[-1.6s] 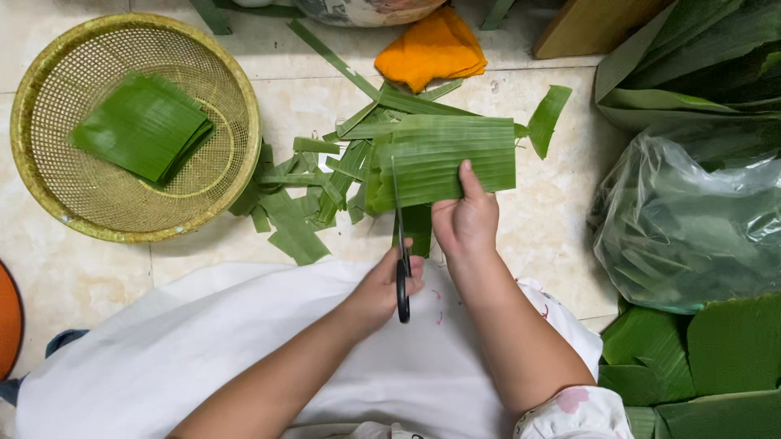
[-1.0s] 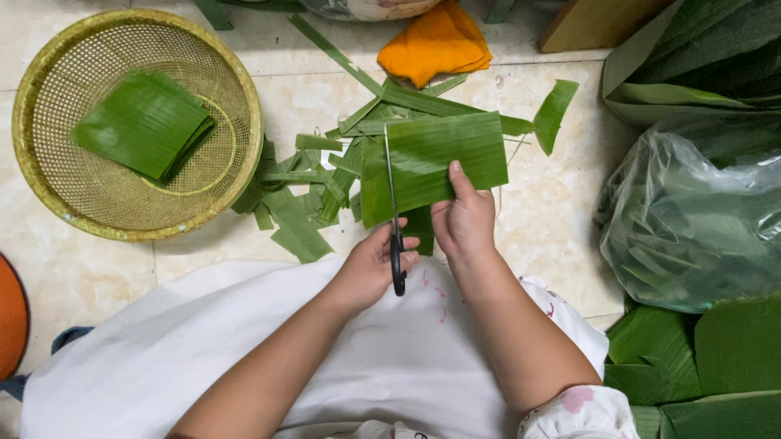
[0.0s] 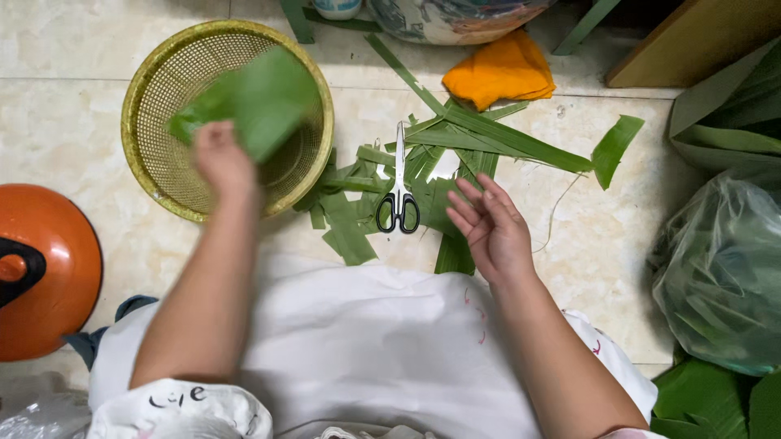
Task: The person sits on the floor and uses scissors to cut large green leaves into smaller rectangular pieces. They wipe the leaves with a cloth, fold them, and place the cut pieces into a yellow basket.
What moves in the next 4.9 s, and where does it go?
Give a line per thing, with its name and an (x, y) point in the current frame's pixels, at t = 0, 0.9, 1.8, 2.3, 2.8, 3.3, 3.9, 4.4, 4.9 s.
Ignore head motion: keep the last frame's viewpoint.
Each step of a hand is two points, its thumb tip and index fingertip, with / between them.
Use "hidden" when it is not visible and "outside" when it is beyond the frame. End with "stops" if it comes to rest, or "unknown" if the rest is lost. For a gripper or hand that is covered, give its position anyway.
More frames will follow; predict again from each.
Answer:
black-handled scissors: (399, 189) (399, 189) (399, 189) (399, 189) (399, 189) (392, 192) (383, 217) (403, 234) (412, 236)
bright green rectangular leaf pieces: (269, 102) (262, 128) hidden hidden hidden hidden (234, 134) stops
left hand: (216, 127)/(221, 130) (251, 146)/(236, 145) unknown
right hand: (486, 195)/(480, 176) (680, 253)/(671, 226) outside outside outside outside (672, 428)/outside outside outside

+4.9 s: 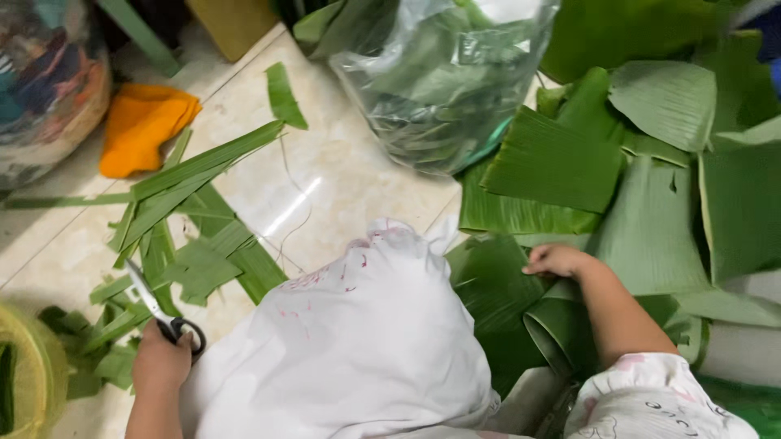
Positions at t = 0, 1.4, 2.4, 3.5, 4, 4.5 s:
black-handled scissors: (162, 316) (156, 229) stops
orange cloth: (145, 127) (153, 115) (246, 141) (224, 110) (205, 165) (165, 110)
glossy dark green leaf section: (500, 299) (306, 155) (312, 169) (298, 177) (298, 172) (295, 169)
long banana leaf: (647, 232) (502, 138) (523, 131) (549, 154) (547, 157) (537, 157)
left hand: (188, 333)/(155, 322) (133, 133)/(113, 141) (269, 162)/(258, 133) (236, 104)/(241, 97) (228, 187)/(223, 162) (157, 127)/(115, 113)
right hand: (524, 272)/(535, 267) (341, 128)/(345, 132) (334, 155)/(337, 154) (332, 156)/(334, 155) (333, 149)/(338, 150) (329, 147)/(340, 151)

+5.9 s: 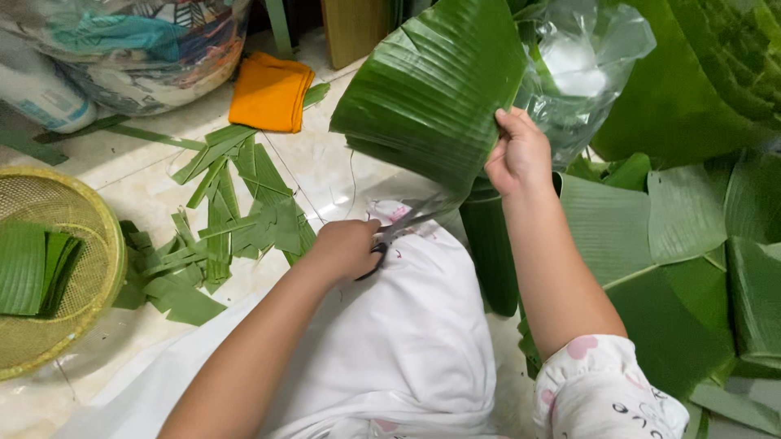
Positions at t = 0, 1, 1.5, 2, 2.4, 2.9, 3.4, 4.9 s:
black-handled scissors: (393, 229) (419, 214) (447, 174) (370, 210) (205, 267) stops
glossy dark green leaf section: (433, 91) (482, 42) (456, 44) (429, 47) (307, 59) (245, 255) (266, 253) (314, 196)
long banana leaf: (598, 232) (507, 224) (520, 223) (535, 222) stops
left hand: (374, 256)/(377, 225) (406, 240)/(398, 218) (434, 196)/(437, 172) (366, 237)/(369, 219) (308, 240)/(244, 203) (203, 238)/(212, 227) (198, 219)/(197, 219) (311, 111)/(282, 85)
right hand: (510, 118)/(511, 117) outside unknown

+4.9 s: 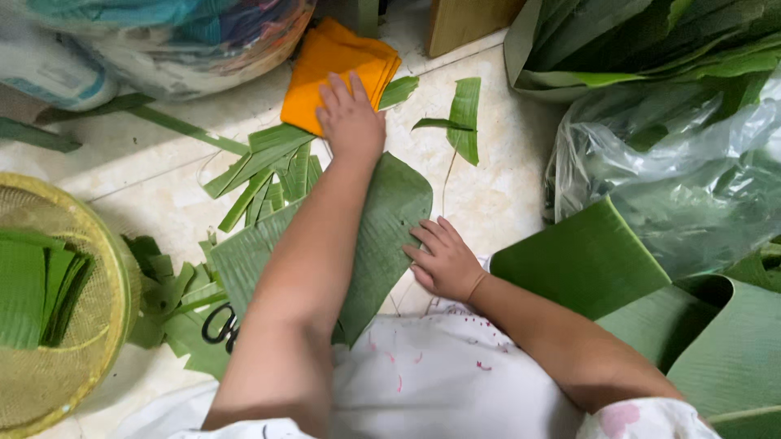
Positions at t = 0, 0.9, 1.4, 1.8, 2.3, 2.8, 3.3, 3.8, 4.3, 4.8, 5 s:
orange cloth: (339, 73) (384, 163) (364, 108) (361, 97) stops
glossy dark green leaf section: (372, 238) (372, 238) (372, 238) (348, 257) (338, 277) (283, 304) (318, 270) (390, 256) (409, 246) (418, 259) (370, 260)
torn leaf piece with a curved edge: hidden hidden hidden hidden hidden (446, 228) (463, 204) stops
left hand: (383, 112)/(350, 72) (400, 187)/(401, 183) (373, 134)/(383, 115) (340, 194)/(327, 183) (323, 216)/(324, 212) (265, 200)/(262, 197) (322, 270)/(308, 258) (262, 277)/(264, 276) (304, 236)/(296, 227) (87, 166)/(86, 159) (135, 169)/(127, 177)
right hand: (415, 265)/(407, 250) (413, 264)/(408, 246) (415, 267)/(411, 248) (411, 262)/(408, 243) (401, 239)/(406, 222) (455, 230)/(485, 175) (349, 266)/(346, 248) (407, 252)/(406, 232) (432, 244)/(434, 231) (442, 259)/(453, 251) (397, 273)/(388, 259)

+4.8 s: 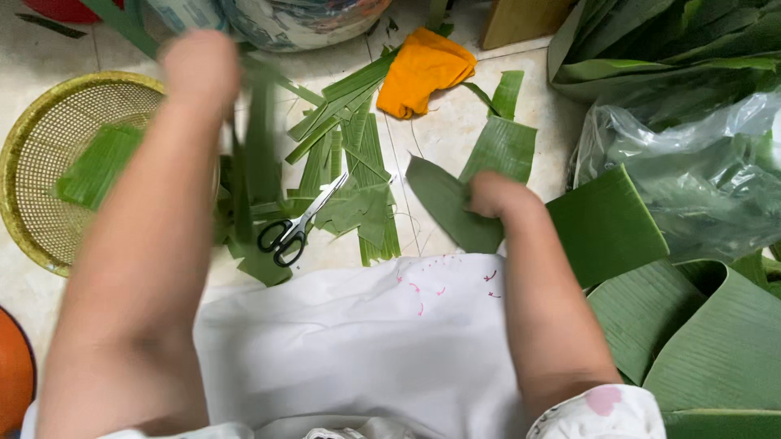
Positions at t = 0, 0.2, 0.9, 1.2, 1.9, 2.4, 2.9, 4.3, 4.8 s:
black-handled scissors: (299, 226) (299, 226) (299, 226) (299, 226) (293, 223) (269, 234) (278, 233) (387, 223) (344, 278)
glossy dark green leaf section: (449, 205) (414, 186) (375, 230) (371, 215) (383, 216) (363, 229) (363, 239) (339, 188) (362, 191)
left hand: (216, 72)/(215, 68) (263, 68)/(256, 73) (355, 139)/(350, 133) (341, 120)/(330, 103) (280, 264)/(281, 228) (258, 263)/(278, 222) (268, 261)/(288, 229) (365, 238)/(373, 213) (355, 292)/(363, 285)
right hand: (469, 209)/(480, 206) (433, 204)/(425, 196) (366, 203)/(368, 195) (370, 194)/(371, 194) (384, 197)/(385, 196) (369, 217)/(371, 217) (370, 223)/(371, 225) (373, 195)/(377, 190) (404, 186)/(403, 185)

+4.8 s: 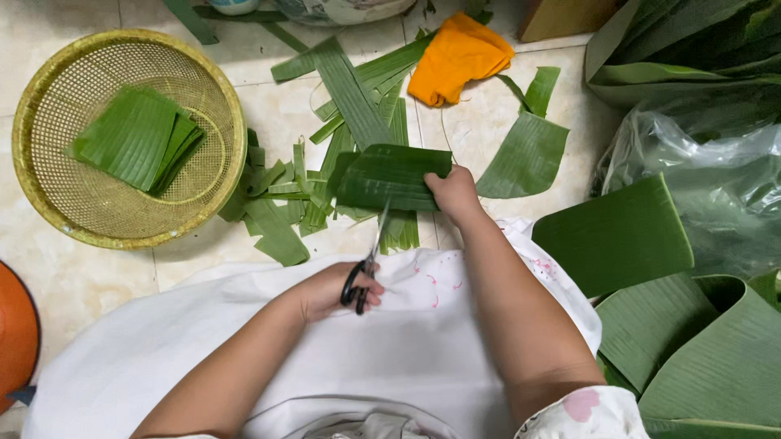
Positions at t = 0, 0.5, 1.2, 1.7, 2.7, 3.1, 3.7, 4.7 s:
black-handled scissors: (367, 266) (355, 246) (343, 227) (350, 244) stops
glossy dark green leaf section: (390, 178) (393, 179) (396, 186) (354, 216) (148, 128) hidden hidden hidden
long banana leaf: (659, 317) (659, 317) (659, 317) (659, 317) (659, 317) (704, 319) (609, 346) (493, 177)
left hand: (378, 281)/(383, 274) (365, 264)/(365, 247) (357, 251)/(346, 228) (308, 214)/(309, 208) (183, 170)/(112, 166) unknown
right hand: (430, 176)/(428, 175) (424, 175)/(425, 172) (415, 184)/(421, 178) (372, 208)/(377, 199) (534, 163)/(536, 157) (656, 228)/(664, 227) (308, 187)/(288, 216) (609, 313)/(633, 283)

